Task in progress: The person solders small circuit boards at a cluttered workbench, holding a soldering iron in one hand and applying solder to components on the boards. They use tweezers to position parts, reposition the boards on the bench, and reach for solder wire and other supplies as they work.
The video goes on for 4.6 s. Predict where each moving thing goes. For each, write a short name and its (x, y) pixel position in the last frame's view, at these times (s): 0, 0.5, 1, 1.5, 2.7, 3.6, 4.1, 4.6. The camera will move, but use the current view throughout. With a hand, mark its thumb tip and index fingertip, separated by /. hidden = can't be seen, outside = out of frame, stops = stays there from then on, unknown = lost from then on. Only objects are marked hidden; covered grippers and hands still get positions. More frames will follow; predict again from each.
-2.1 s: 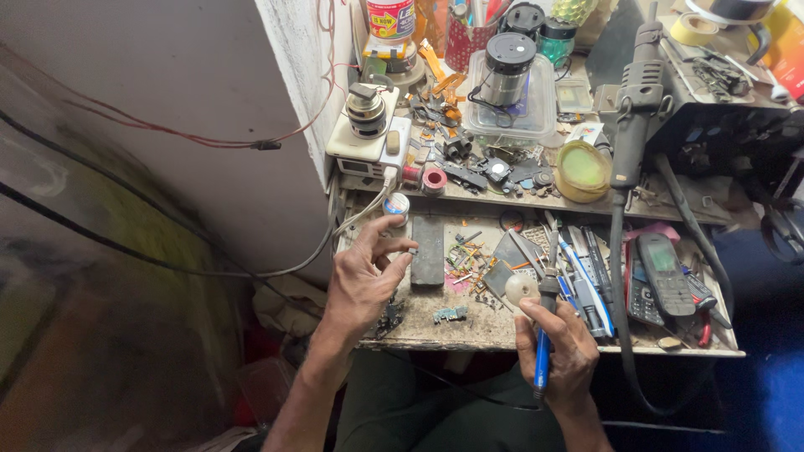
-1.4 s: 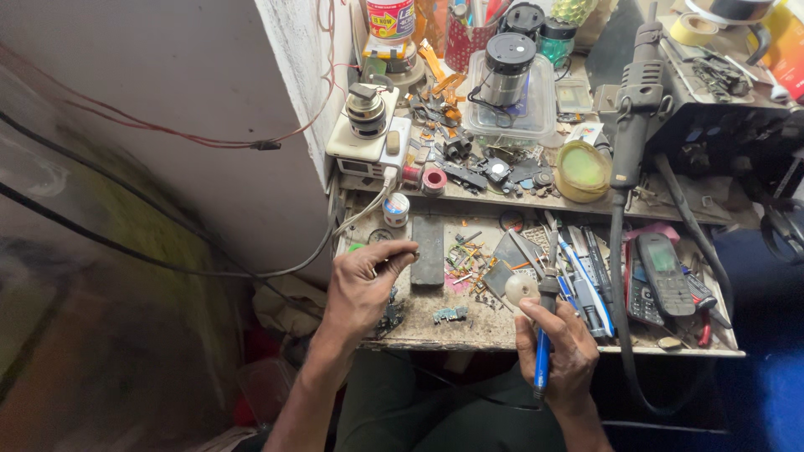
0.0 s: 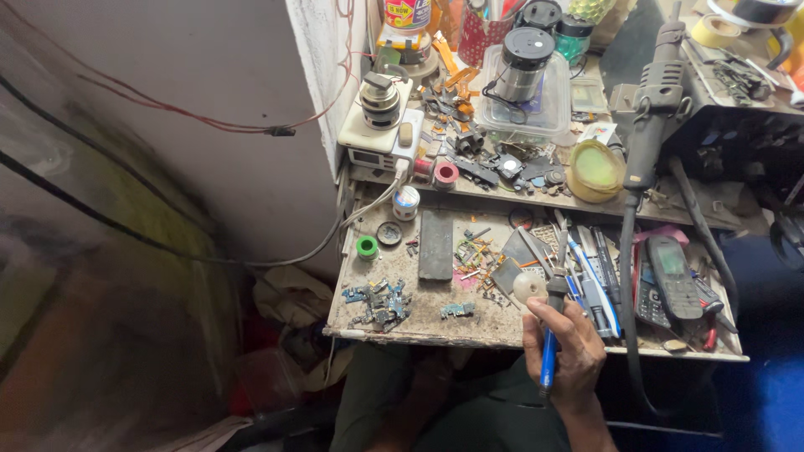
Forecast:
left hand: (454, 345)/(454, 341) (459, 358)/(459, 353) (464, 432)/(468, 419) (489, 287)/(477, 281) (474, 254)/(476, 247) (477, 278)/(476, 264) (445, 327)/(440, 315) (454, 328)/(438, 325)

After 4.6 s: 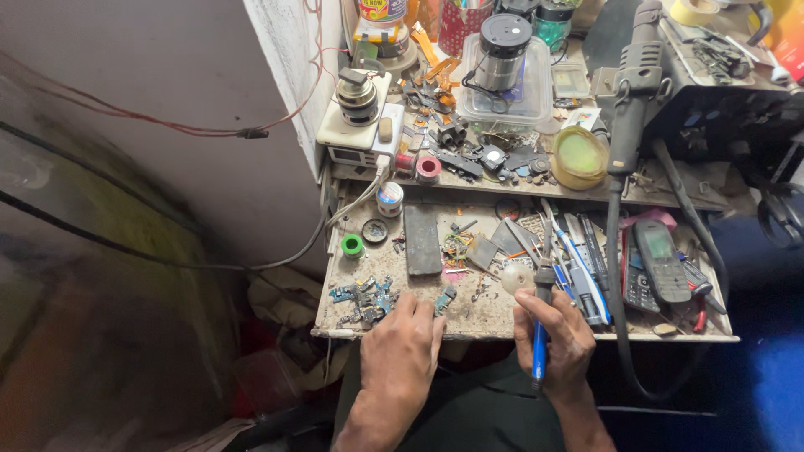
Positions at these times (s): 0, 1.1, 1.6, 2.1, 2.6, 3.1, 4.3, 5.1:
left hand: (443, 321)/(427, 319) (383, 255)/(377, 248) (400, 252)/(390, 250) (437, 384)/(435, 382) (442, 273)/(442, 268) (444, 242)/(448, 223) (470, 372)/(472, 358) (449, 395)/(454, 392)

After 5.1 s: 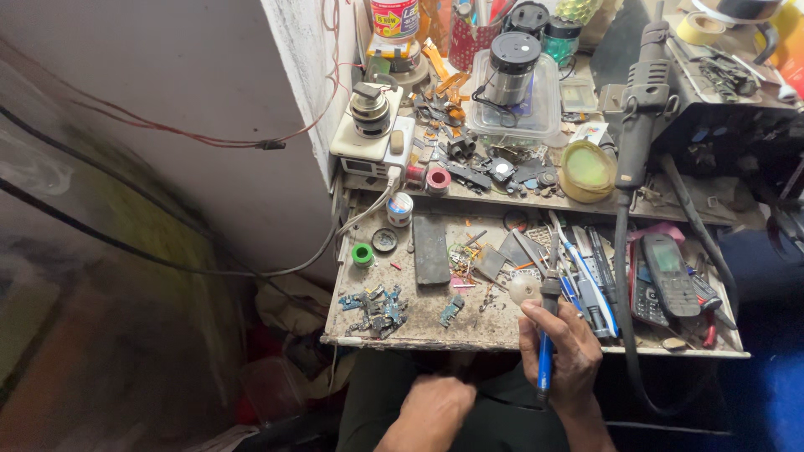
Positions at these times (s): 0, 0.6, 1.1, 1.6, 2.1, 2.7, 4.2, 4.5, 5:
left hand: (456, 408)/(460, 405) (444, 360)/(452, 348) (450, 289)/(405, 277) (440, 277)/(408, 267) (404, 247)/(404, 248) (422, 235)/(408, 229) (407, 123)/(394, 121) (369, 258)/(350, 220) (361, 261)/(347, 225)

